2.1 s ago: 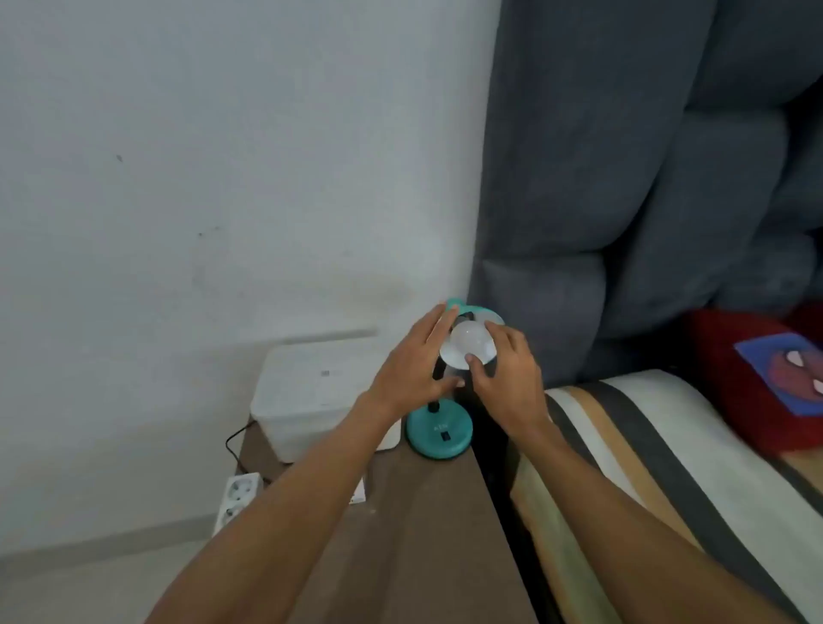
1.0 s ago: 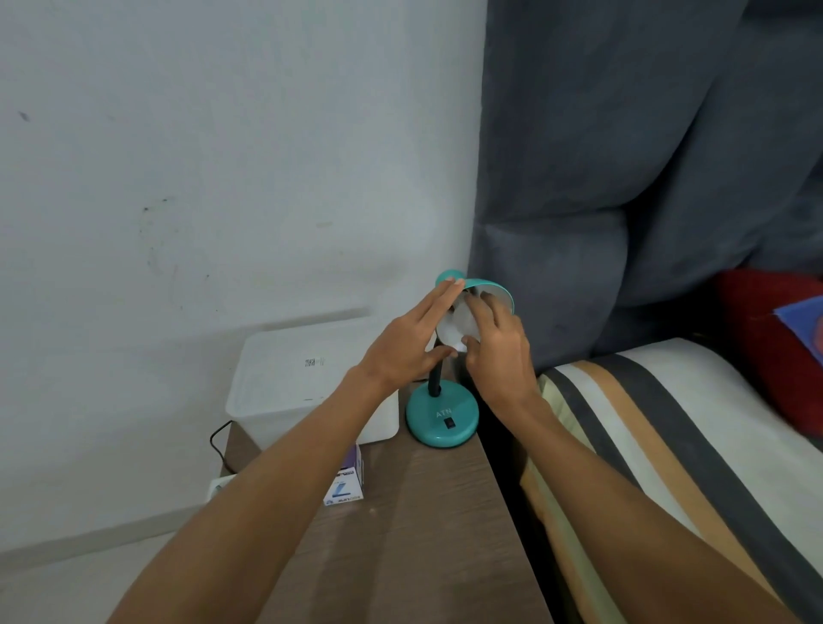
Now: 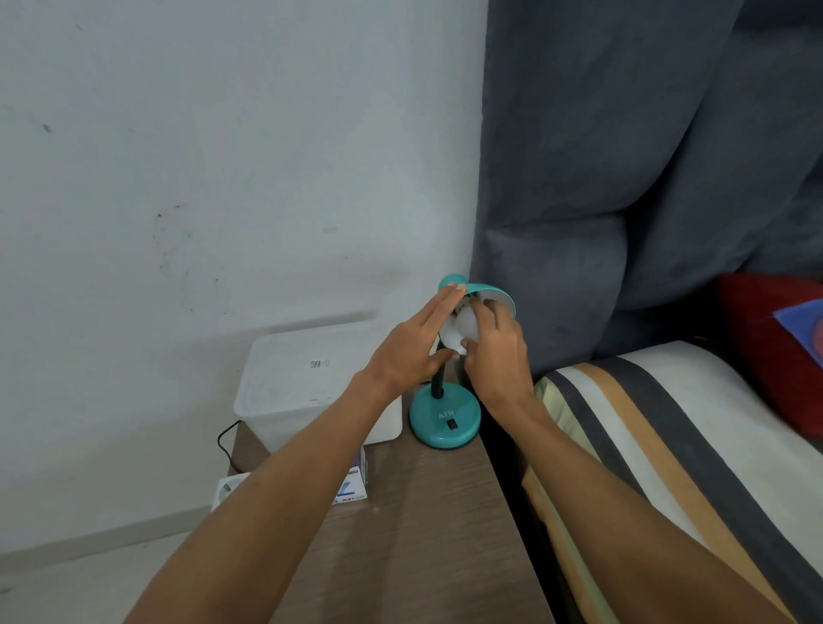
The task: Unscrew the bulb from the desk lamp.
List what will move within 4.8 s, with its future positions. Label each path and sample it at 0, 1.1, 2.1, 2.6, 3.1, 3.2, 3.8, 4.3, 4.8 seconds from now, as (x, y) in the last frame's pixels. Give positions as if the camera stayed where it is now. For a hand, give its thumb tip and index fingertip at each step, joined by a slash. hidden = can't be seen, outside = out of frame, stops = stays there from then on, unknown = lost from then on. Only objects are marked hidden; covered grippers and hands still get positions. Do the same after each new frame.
right hand: (464, 344)/(476, 300) (468, 348)/(475, 301) (462, 350)/(474, 304) (459, 341)/(483, 299) (464, 347)/(479, 302) (462, 348)/(476, 299) (461, 336)/(489, 301) (461, 336)/(486, 305) (477, 351)/(494, 308)

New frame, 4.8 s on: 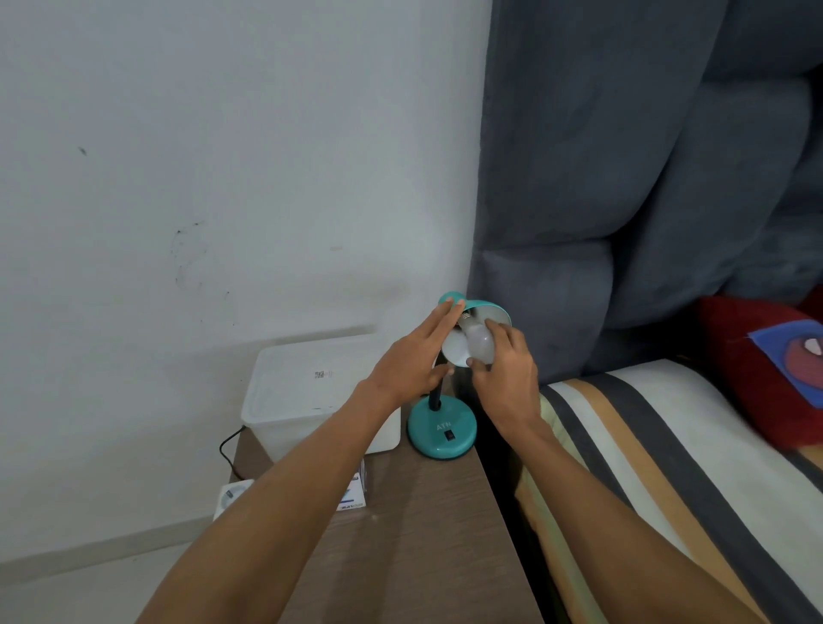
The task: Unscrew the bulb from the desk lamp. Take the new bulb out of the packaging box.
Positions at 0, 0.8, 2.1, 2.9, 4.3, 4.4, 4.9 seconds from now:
white light bulb: (478, 338) (419, 453) (420, 488) stops
white light bulb: hidden hidden hidden (345, 472) (335, 466) (333, 469) (379, 458)
purple and white bulb packaging box: (354, 490) (337, 477) stops
left hand: (451, 368)/(458, 299) (364, 491)/(322, 442) (364, 496)/(324, 444) (364, 498)/(312, 440) (359, 500)/(322, 440) stops
right hand: (474, 364)/(490, 324) (409, 475)/(427, 437) (346, 474)/(343, 459) (345, 432)/(343, 439) (329, 464)/(332, 444) (323, 459)/(327, 439) (355, 429)/(360, 426)

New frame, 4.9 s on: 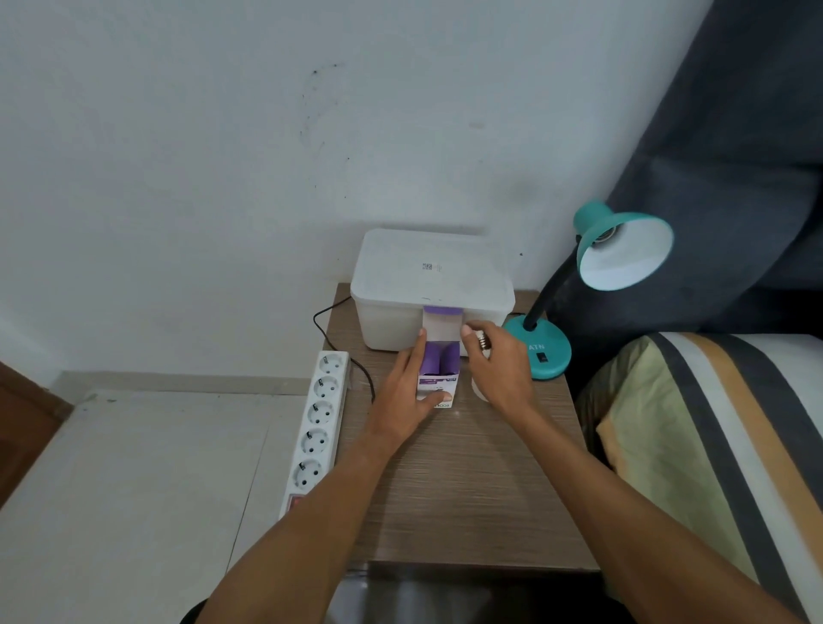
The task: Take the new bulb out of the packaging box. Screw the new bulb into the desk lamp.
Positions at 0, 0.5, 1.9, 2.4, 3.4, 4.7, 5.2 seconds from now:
white light bulb: (482, 360) (488, 374) (495, 375) (531, 358) (624, 260) (628, 249) (627, 249)
purple and white bulb packaging box: (438, 372) (439, 373) (440, 356) (444, 359) (465, 375) stops
left hand: (448, 394)/(419, 330) (448, 396)/(415, 331) (442, 376)/(434, 330) (454, 379)/(433, 322) (608, 285)/(616, 209) (593, 289)/(625, 212) (590, 289)/(623, 212)
right hand: (467, 326)/(467, 325) (470, 332)/(462, 336) (486, 353)/(494, 346) (519, 348)/(542, 334) (608, 283)/(643, 247) (625, 251)/(650, 230) (626, 243)/(650, 242)

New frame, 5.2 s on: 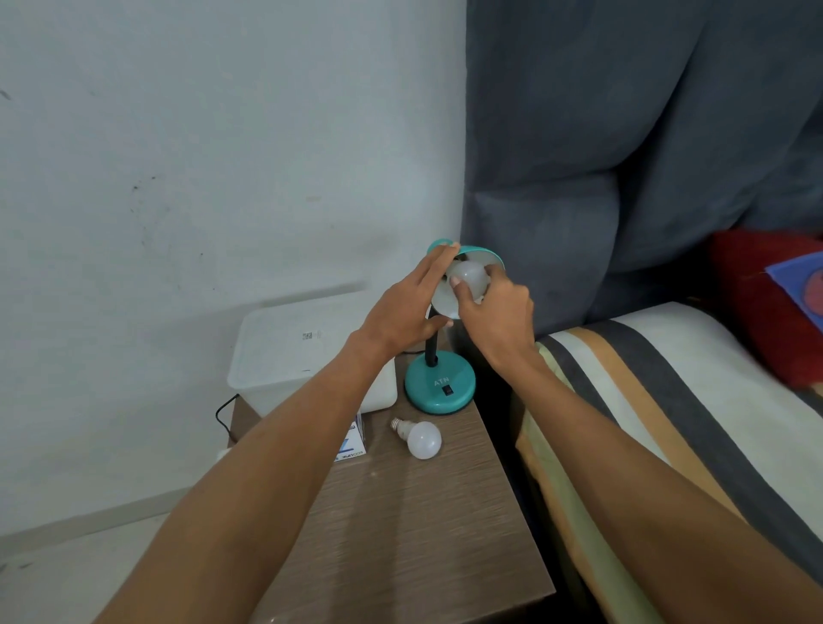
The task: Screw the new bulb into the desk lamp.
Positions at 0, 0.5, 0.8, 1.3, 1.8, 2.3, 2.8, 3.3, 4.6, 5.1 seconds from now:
right hand: (458, 277)/(486, 269) (471, 275)/(495, 272) (453, 304)/(472, 268) (451, 295)/(474, 265) (451, 294)/(472, 266) (453, 295)/(476, 267) (452, 292)/(480, 269) (461, 279)/(483, 278) (448, 290)/(474, 274) (455, 282)/(474, 279)

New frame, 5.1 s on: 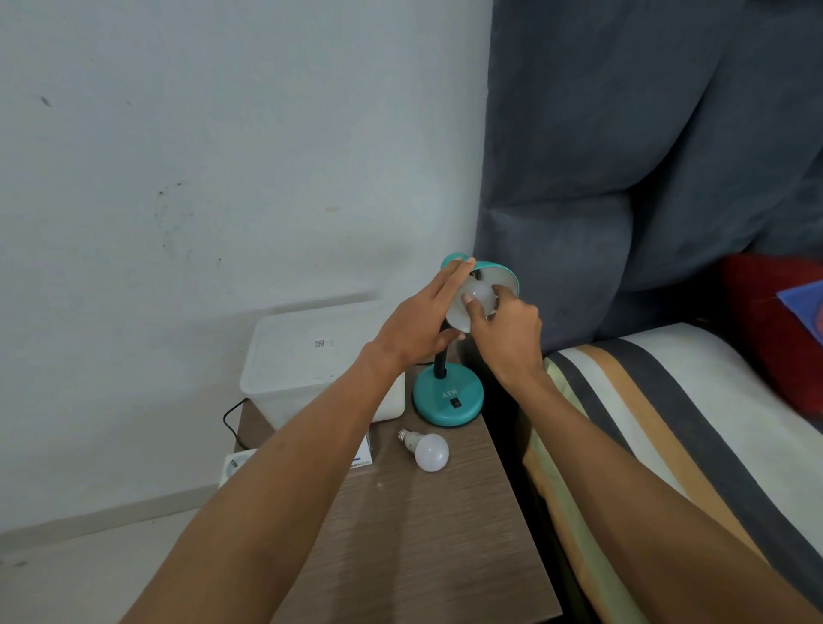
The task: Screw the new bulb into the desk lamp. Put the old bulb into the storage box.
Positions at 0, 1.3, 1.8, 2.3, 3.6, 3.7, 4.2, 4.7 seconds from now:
white storage box lid: (320, 345) (320, 345) (320, 345) (320, 345) (315, 347) (318, 369) (358, 537) (368, 575)
left hand: (465, 333)/(468, 263) (460, 333)/(470, 260) (461, 334)/(459, 251) (321, 350)/(272, 318) (290, 369)/(232, 334) (291, 393)/(233, 356) (330, 576)/(254, 526) (338, 611)/(268, 559)
right hand: (469, 296)/(488, 293) (461, 311)/(482, 276) (473, 279)/(484, 261) (352, 335)/(382, 297) (354, 356)/(397, 315) (359, 378)/(402, 332) (398, 550)/(440, 487) (400, 591)/(444, 525)

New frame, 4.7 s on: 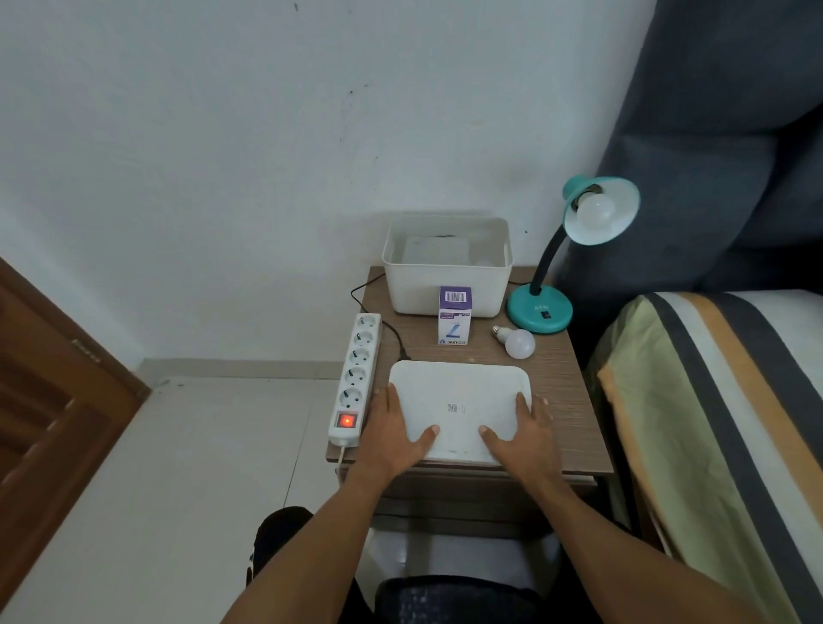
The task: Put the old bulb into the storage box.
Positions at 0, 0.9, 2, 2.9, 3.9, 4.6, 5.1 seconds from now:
white light bulb: (516, 341) (512, 334) (477, 234) (451, 258) (459, 260) (459, 260) hidden
white storage box lid: (459, 410) (457, 412) (457, 412) (457, 412) (457, 412) (460, 405) (455, 271)
left hand: (437, 422)/(388, 381) (435, 260)/(389, 226) (437, 259)/(403, 229) (438, 258)/(401, 225) (439, 393)/(394, 357) (448, 415)/(395, 378) (439, 282)/(388, 249)
right hand: (485, 423)/(524, 392) (501, 325)/(516, 305) (472, 232)/(476, 218) (443, 255)/(450, 249) (498, 399)/(515, 373) (491, 411)/(523, 378) (487, 276)/(522, 249)

